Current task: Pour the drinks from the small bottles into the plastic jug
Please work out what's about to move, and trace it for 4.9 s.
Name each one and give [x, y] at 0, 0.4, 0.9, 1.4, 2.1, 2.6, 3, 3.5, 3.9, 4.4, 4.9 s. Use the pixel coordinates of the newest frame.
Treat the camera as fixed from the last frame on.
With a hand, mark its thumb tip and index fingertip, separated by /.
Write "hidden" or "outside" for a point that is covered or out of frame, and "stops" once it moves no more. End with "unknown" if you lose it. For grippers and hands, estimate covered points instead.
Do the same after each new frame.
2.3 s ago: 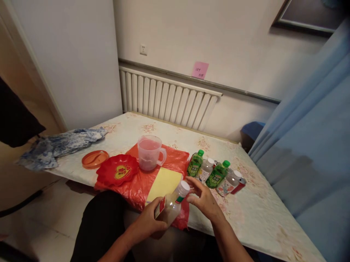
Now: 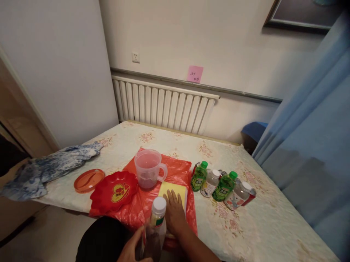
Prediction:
clear tea bottle with red label: [155, 232] [155, 231] [159, 227] [160, 232] [160, 228] [161, 226] [160, 225] [166, 230] [184, 221] [229, 221] [264, 215]
white cap of red-label bottle: [159, 205] [160, 205] [168, 202] [174, 212] [175, 208] [180, 206] [178, 204] [183, 210] [198, 200] [252, 201] [288, 203]
left hand: [154, 259]/[154, 223] [152, 258]/[154, 223] [154, 256]/[159, 221] [152, 260]/[159, 226] [152, 255]/[157, 224] [150, 254]/[157, 223] [150, 255]/[157, 225] [157, 256]/[164, 226] [177, 247]/[180, 215] [195, 226]/[193, 206] [173, 205]/[171, 198]
right hand: [164, 210]/[164, 195] [165, 211]/[165, 196] [173, 193]/[170, 190] [169, 211]/[167, 205] [173, 210]/[171, 194] [178, 205]/[172, 198] [177, 206]/[173, 194] [178, 214]/[175, 201] [190, 233]/[188, 203] [229, 229]/[228, 212] [265, 220]/[267, 209]

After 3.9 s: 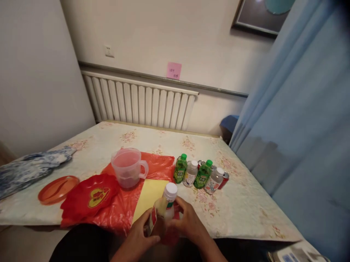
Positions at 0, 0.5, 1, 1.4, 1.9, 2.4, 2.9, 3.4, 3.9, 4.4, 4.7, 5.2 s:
clear tea bottle with red label: [162, 212] [204, 204] [234, 194] [234, 193] [232, 191] [231, 189] [228, 186] stops
white cap of red-label bottle: [171, 190] [220, 183] [249, 180] [245, 182] [243, 180] [242, 178] [238, 174] stops
left hand: [157, 238]/[161, 208] [176, 215]/[174, 198] [156, 201]/[155, 195] [156, 201]/[155, 195] [156, 201]/[155, 195] [155, 202]/[155, 196] [155, 201]/[155, 196] [154, 201]/[155, 196] [152, 204]/[155, 198] [151, 207]/[153, 197] [149, 206]/[146, 184] [146, 210]/[144, 187]
right hand: [167, 221]/[166, 195] [203, 211]/[204, 197] [234, 198]/[236, 189] [236, 199]/[237, 188] unknown

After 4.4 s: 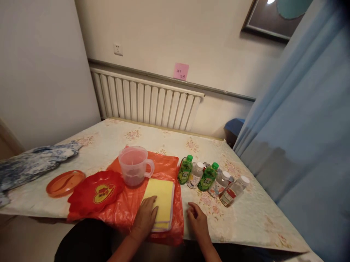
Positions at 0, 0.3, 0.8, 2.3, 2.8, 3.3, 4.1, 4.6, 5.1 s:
clear tea bottle with red label: [232, 192] [232, 192] [232, 192] [233, 192] [196, 211] [176, 206] [164, 153] [159, 148] [153, 145]
white cap of red-label bottle: [244, 180] [244, 180] [244, 180] [246, 180] [193, 197] [153, 196] [120, 216] [116, 220] [115, 219]
left hand: [155, 206]/[158, 197] [153, 205]/[150, 183] [151, 209]/[149, 186] [171, 212]/[173, 209] [194, 205]/[197, 185] [162, 194]/[159, 193] [135, 209]/[136, 209] [133, 211]/[135, 211] [131, 214]/[135, 206]
right hand: [189, 209]/[188, 203] [174, 202]/[177, 181] [172, 205]/[175, 182] [228, 194]/[233, 197] [197, 222]/[197, 205] [176, 215]/[175, 201] [174, 155]/[166, 147] [170, 146]/[161, 141] [158, 141]/[152, 139]

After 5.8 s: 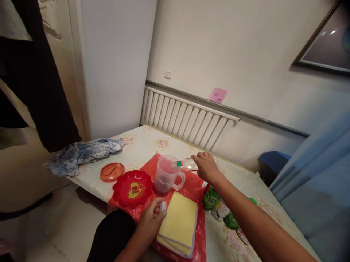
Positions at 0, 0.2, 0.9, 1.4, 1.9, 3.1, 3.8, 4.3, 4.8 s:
clear tea bottle with red label: [191, 164] [191, 166] [190, 196] [190, 204] [186, 215] [147, 162] [148, 160] stops
clear bottle with white and pink label: [243, 236] [243, 236] [243, 236] [243, 236] [243, 236] [243, 236] [243, 236] [243, 236] [257, 225]
white cap of red-label bottle: [163, 207] [163, 204] [168, 187] [173, 194] [173, 203] [149, 147] stops
left hand: [167, 211]/[167, 202] [166, 208]/[166, 199] [169, 193]/[170, 182] [171, 200]/[177, 190] [175, 209]/[180, 200] [153, 152]/[151, 149] [151, 153]/[151, 148] [152, 163]/[149, 159] [180, 216]/[177, 214]
right hand: [201, 166]/[193, 159] [197, 171]/[194, 162] [195, 205]/[191, 188] [193, 213]/[190, 198] [190, 230]/[186, 206] unknown

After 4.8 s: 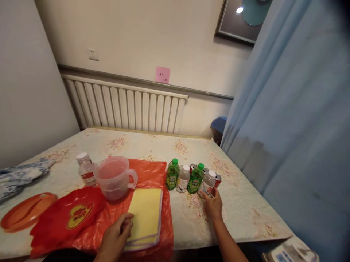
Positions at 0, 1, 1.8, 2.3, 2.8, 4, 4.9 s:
clear bottle with white and pink label: [207, 186] [198, 198] [156, 216] [141, 213] [137, 201] [130, 160] [126, 161]
white cap of pink-label bottle: [212, 174] [201, 185] [135, 219] [106, 230] [82, 221] [81, 249] [84, 244]
left hand: [133, 220]/[133, 218] [151, 224]/[153, 218] [143, 217]/[140, 215] [114, 226]/[128, 207] [100, 211]/[98, 219] [100, 239]/[106, 237] [98, 241]/[107, 222]
right hand: [203, 190]/[210, 187] [193, 203]/[199, 198] [160, 224]/[155, 205] [146, 222]/[139, 202] [145, 207]/[138, 192] [140, 155]/[135, 151] [130, 157]/[127, 151]

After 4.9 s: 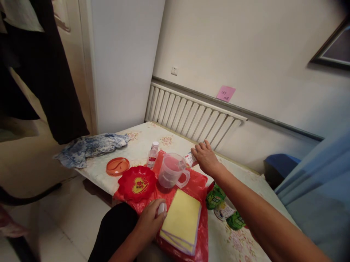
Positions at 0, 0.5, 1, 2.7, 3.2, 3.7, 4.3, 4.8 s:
clear bottle with white and pink label: [190, 159] [193, 163] [190, 191] [172, 138] [161, 152] [163, 148] [173, 149] [173, 149]
green tea bottle with green cap: [236, 220] [236, 220] [236, 220] [236, 220] [236, 220] [236, 220] [243, 212] [239, 217]
white cap of pink-label bottle: [162, 209] [164, 203] [172, 186] [173, 129] hidden hidden [172, 143] [172, 143]
left hand: [164, 213]/[167, 202] [165, 207]/[166, 196] [171, 192]/[173, 181] [171, 133]/[170, 130] [166, 146]/[164, 144] [165, 145]/[164, 142] [183, 162]/[182, 157] [197, 213]/[201, 207]
right hand: [194, 158]/[193, 152] [201, 169]/[198, 160] [195, 201]/[192, 190] unknown

